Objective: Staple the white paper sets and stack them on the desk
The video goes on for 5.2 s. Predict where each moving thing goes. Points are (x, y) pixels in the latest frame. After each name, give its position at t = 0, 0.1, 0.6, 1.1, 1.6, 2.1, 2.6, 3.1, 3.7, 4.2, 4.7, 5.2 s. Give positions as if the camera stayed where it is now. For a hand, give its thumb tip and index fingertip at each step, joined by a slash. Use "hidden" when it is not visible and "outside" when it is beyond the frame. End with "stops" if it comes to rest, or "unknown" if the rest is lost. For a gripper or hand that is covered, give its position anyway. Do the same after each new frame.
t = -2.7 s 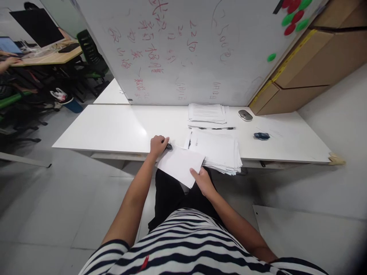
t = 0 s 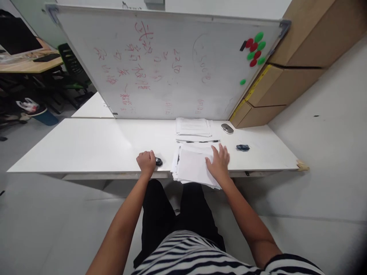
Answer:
white paper set: (198, 167) (207, 178) stops
white paper set: (193, 127) (193, 127) (193, 127) (192, 125) (190, 125) (190, 116) (204, 137) (197, 154) (202, 148) (200, 150) (195, 145) (189, 140)
left hand: (151, 152)/(153, 158) (151, 152)/(153, 158) (151, 152)/(153, 159) (151, 152)/(153, 158) (150, 152)/(152, 158) (158, 151)/(157, 148) (202, 149)/(199, 155) (200, 152)/(199, 146) (193, 151)/(188, 140) (192, 147)/(188, 142) (188, 146)/(179, 136) (185, 145)/(180, 143)
right hand: (207, 156)/(211, 146) (201, 142)/(200, 135) (190, 133)/(192, 128) (192, 128)/(194, 125) (194, 128)/(194, 131) (198, 122)/(194, 126) (192, 162)/(207, 144) (199, 159)/(200, 146) (212, 150)/(212, 144) (214, 151)/(217, 143) (207, 152)/(205, 150) (206, 154)/(210, 146)

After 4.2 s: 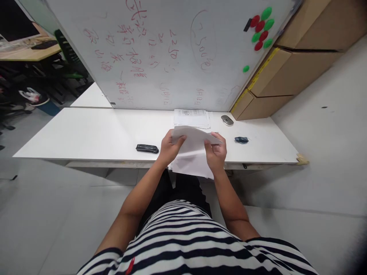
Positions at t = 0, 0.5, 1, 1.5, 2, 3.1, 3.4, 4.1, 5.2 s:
white paper set: (193, 140) (190, 136) (184, 130) (183, 142) (173, 159) (166, 161) (181, 158) (192, 155) (194, 155)
left hand: (184, 137)/(181, 132) (182, 136)/(174, 126) (178, 135)/(175, 133) (153, 137)/(152, 133) (148, 137)/(151, 148) (147, 136)/(150, 145) (145, 134)/(149, 144) (148, 135)/(150, 144) (207, 185)/(204, 184)
right hand: (207, 141)/(211, 133) (202, 142)/(200, 141) (200, 145)/(205, 137) (195, 150)/(194, 150) (189, 161)/(187, 159) (180, 159)/(178, 155) (198, 155)/(195, 153) (211, 154)/(211, 158) (193, 136)/(195, 139)

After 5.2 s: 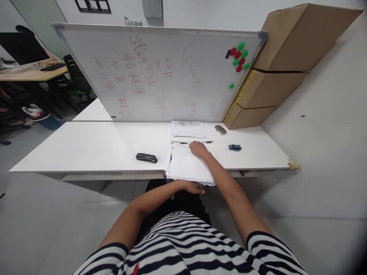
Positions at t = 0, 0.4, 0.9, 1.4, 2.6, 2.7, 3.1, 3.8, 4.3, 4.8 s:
white paper set: (188, 128) (188, 128) (188, 128) (183, 125) (182, 124) (182, 125) (182, 125) (183, 125) (182, 127) (173, 113)
left hand: (206, 193)/(203, 193) (206, 192)/(203, 192) (149, 153)/(147, 149) (145, 152)/(145, 155) (145, 151)/(145, 155) (145, 151)/(144, 156) (145, 151)/(144, 155) (145, 151)/(144, 155) (144, 151)/(144, 154) (148, 144)/(143, 135)
right hand: (190, 145)/(191, 149) (190, 145)/(192, 148) (185, 136)/(185, 132) (188, 137)/(186, 135) (186, 134)/(187, 137) (186, 134)/(187, 138) (185, 134)/(188, 138) (185, 136)/(186, 137) (187, 132)/(187, 135) (199, 124)/(200, 130)

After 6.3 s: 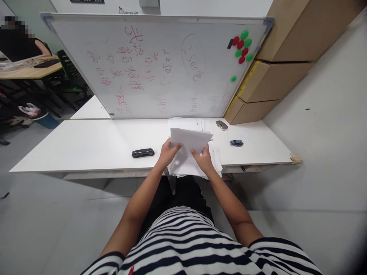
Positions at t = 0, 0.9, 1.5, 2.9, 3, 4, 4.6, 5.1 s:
white paper set: (190, 147) (192, 152) (185, 153) (169, 159) (171, 159) (168, 156) (166, 162) (164, 162)
left hand: (181, 144)/(179, 140) (177, 153)/(175, 145) (148, 144)/(149, 146) (141, 146)/(144, 155) (141, 146)/(144, 155) (140, 146)/(144, 154) (148, 149)/(147, 149) (144, 148)/(146, 155)
right hand: (192, 150)/(200, 139) (205, 157)/(204, 155) (194, 157)/(194, 154) (178, 161)/(177, 157) (180, 161)/(180, 156) (174, 162)/(174, 155) (171, 163)/(170, 163) (172, 163)/(170, 162)

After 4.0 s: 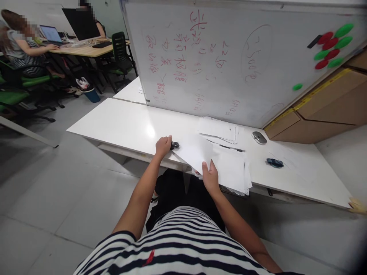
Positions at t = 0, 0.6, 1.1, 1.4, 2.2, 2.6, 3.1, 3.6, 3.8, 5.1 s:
white paper set: (193, 153) (188, 158) (187, 157) (202, 156) (221, 163) stops
left hand: (170, 136)/(170, 145) (176, 141)/(174, 140) (173, 139)/(172, 146) stops
right hand: (204, 162)/(204, 155) (200, 162)/(197, 161) (200, 162)/(197, 160) (216, 161)/(212, 162) (244, 171)/(250, 168) (218, 137)/(219, 130) (215, 134)/(214, 132) (217, 133)/(216, 132) (217, 132)/(217, 134) (209, 133)/(212, 134)

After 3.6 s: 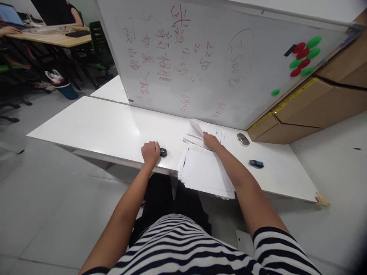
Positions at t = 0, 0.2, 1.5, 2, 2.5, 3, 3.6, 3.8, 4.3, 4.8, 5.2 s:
white paper set: (202, 132) (202, 133) (202, 131) (202, 131) (202, 131) (215, 145) (218, 164) (218, 163) (221, 170) (288, 178) (269, 175)
single white paper sheet: hidden hidden hidden hidden hidden (199, 149) (197, 159) (193, 156) (193, 156) (209, 110) (218, 131)
left hand: (156, 143)/(157, 148) (156, 143)/(157, 149) (156, 143)/(157, 148) (156, 143)/(157, 148) (156, 143)/(157, 148) (170, 151)/(167, 143) (184, 154)/(176, 164) (182, 152)/(171, 163) (184, 153)/(175, 162) (203, 120)/(203, 117) (230, 143)/(234, 140)
right hand: (204, 136)/(203, 135) (204, 136)/(203, 137) (196, 136)/(199, 137) (196, 137)/(197, 136) (201, 135)/(200, 133) (222, 151)/(217, 155) (228, 168)/(218, 164) (229, 166)/(220, 165) (222, 169)/(217, 168) (293, 195)/(290, 194) (283, 195)/(278, 190)

